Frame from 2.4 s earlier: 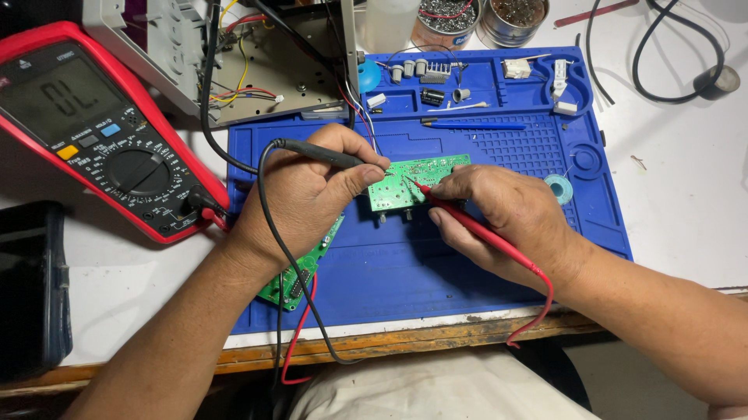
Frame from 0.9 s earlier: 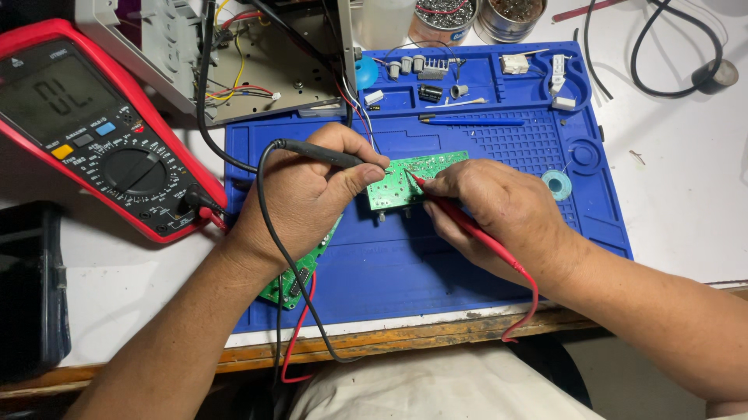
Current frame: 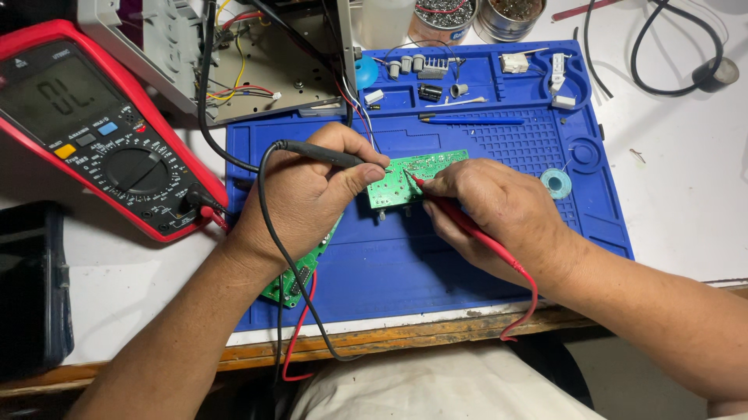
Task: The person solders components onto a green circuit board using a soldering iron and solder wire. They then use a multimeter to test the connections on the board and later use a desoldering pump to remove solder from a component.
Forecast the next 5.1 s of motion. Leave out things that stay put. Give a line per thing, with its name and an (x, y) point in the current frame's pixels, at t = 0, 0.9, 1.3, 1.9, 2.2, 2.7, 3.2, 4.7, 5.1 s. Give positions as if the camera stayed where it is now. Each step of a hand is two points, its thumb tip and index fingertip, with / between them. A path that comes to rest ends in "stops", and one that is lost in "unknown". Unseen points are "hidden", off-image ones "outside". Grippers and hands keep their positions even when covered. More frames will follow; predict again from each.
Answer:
black multimeter probe: (330, 155) (338, 151) (330, 153) (329, 152) (329, 152) (329, 151) (328, 151) (346, 149) (341, 149)

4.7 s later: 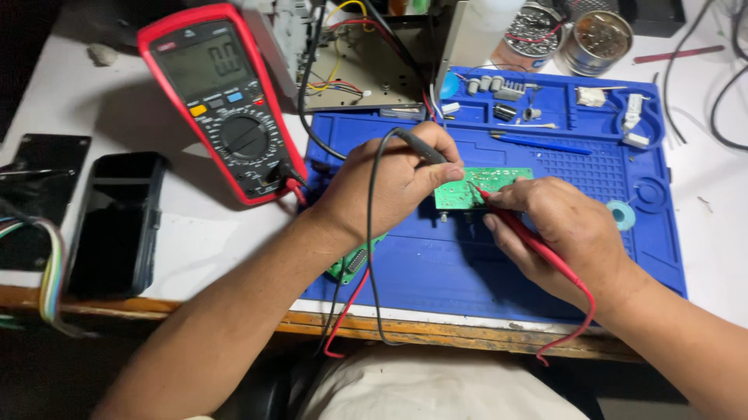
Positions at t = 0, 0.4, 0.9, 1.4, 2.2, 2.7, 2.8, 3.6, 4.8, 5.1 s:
black multimeter probe: (425, 149) (421, 149) (403, 138) (395, 137) (406, 150) (409, 151) (409, 149) (409, 147) (416, 144) (417, 141)
red multimeter probe: (532, 239) (528, 239) (539, 238) (520, 233) (558, 235) (543, 245) (543, 245) (540, 241) stops
left hand: (461, 179)/(451, 171) (459, 178)/(452, 173) (451, 161)/(439, 163) (444, 166)/(430, 168) (455, 181)/(447, 178) (451, 192)/(441, 191) (451, 192)/(441, 191) (452, 188)/(441, 187) (448, 185)/(440, 185) (450, 182)/(440, 185)
right hand: (493, 227)/(502, 211) (491, 228)/(498, 212) (500, 227)/(502, 204) (482, 224)/(487, 205) (508, 229)/(506, 212) (494, 241)/(490, 226) stops

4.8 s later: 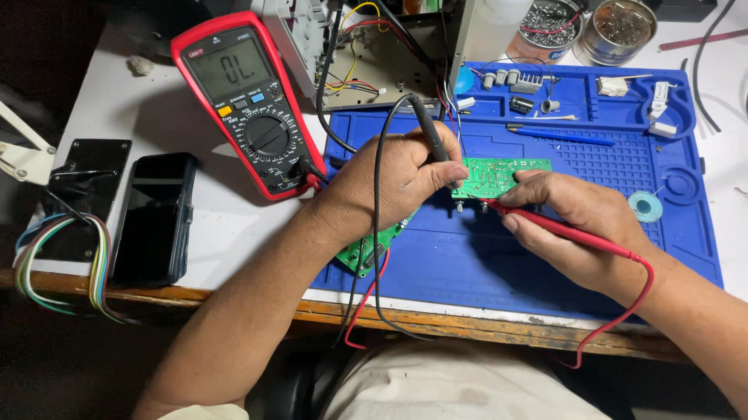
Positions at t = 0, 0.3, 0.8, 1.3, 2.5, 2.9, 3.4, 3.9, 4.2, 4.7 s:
black multimeter probe: (432, 138) (433, 134) (436, 136) (444, 148) (463, 159) (458, 158) (460, 157) (461, 156) (462, 156) (536, 367)
red multimeter probe: (561, 229) (562, 228) (562, 230) (608, 204) (596, 215) (600, 212) (604, 215) (604, 213) (608, 209) (684, 256)
left hand: (465, 177)/(457, 178) (466, 174)/(457, 177) (467, 179)/(458, 180) (480, 190)/(468, 178) (491, 199)/(482, 192) (488, 198)/(480, 192) (488, 197)/(481, 192) (489, 197)/(481, 191) (489, 197)/(482, 191) (529, 345)/(529, 273)
right hand: (513, 230)/(507, 213) (513, 228)/(509, 215) (510, 229)/(507, 214) (547, 210)/(548, 200) (534, 222)/(533, 210) (535, 219)/(535, 210) (538, 218)/(537, 211) (536, 216)/(536, 210) (538, 216)/(536, 211) (610, 293)/(646, 255)

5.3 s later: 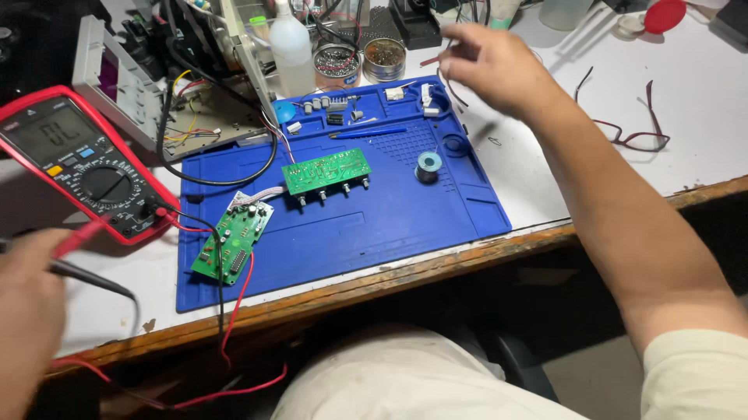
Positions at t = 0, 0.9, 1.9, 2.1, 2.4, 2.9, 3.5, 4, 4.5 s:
black multimeter probe: (64, 270) (153, 280) stops
red multimeter probe: (77, 239) (147, 258) (130, 277) stops
blue and yellow soldering iron: hidden hidden (429, 113) (428, 114) (426, 117) (408, 115) (393, 116) stops
black and green desoldering pump: hidden hidden hidden hidden hidden hidden (238, 206) (298, 179) (297, 181)
left hand: (52, 269)/(76, 253) (136, 263)/(123, 246) unknown

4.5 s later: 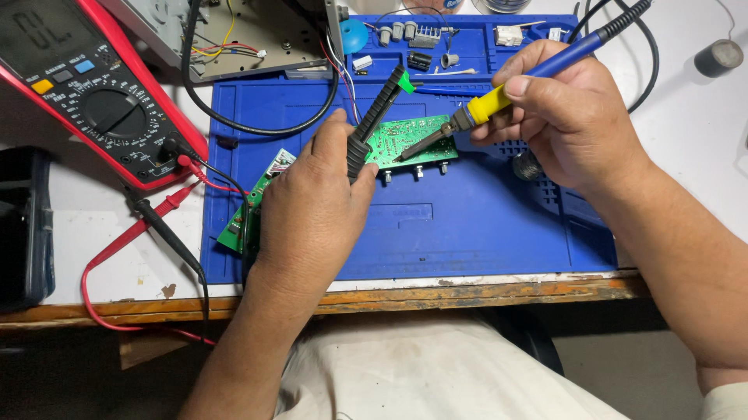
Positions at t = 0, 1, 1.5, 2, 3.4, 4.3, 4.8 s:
blue and yellow soldering iron: (514, 90) (509, 94) (502, 94) (487, 107) outside outside hidden
black and green desoldering pump: (356, 145) (332, 234) (270, 279) (274, 270) (312, 259) (314, 257) (294, 259)
left hand: (373, 178)/(348, 137) (334, 220)/(370, 204) (237, 206)/(300, 276) (196, 221)/(292, 195) (334, 267)/(326, 218) (337, 264)/(331, 216) (308, 252)/(303, 202)
right hand: (510, 97)/(505, 86) (505, 102)/(501, 90) (519, 93)/(490, 110) (550, 98)/(509, 111) outside outside (554, 118)/(542, 68)

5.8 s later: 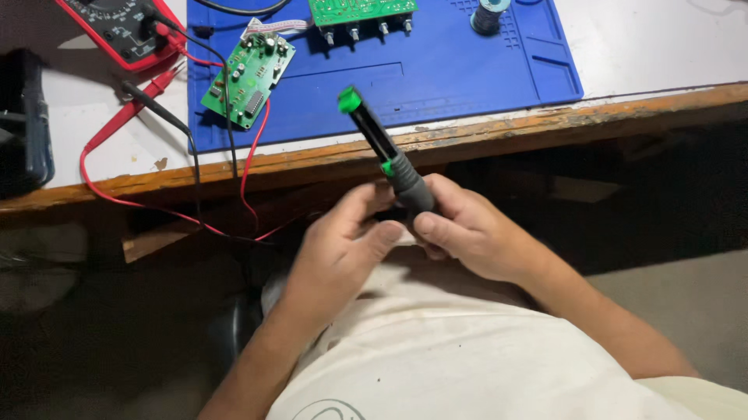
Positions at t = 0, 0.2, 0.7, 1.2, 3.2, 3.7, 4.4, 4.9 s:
black and green desoldering pump: (395, 167) (407, 181) (424, 244) (369, 241) (24, 297) (75, 253) (188, 279) (168, 265)
green-tipped pump plunger: hidden hidden hidden (476, 247) hidden hidden (428, 210) (407, 217)
left hand: (402, 232)/(401, 196) (402, 224)/(395, 183) (400, 247)/(393, 240) (362, 265)/(358, 249) (61, 285)/(55, 269) (111, 246)/(97, 238) (203, 273)/(212, 258) (174, 263)/(206, 249)
right hand: (419, 228)/(407, 215) (422, 265)/(408, 228) (423, 272)/(443, 269) (475, 280)/(494, 277) unknown

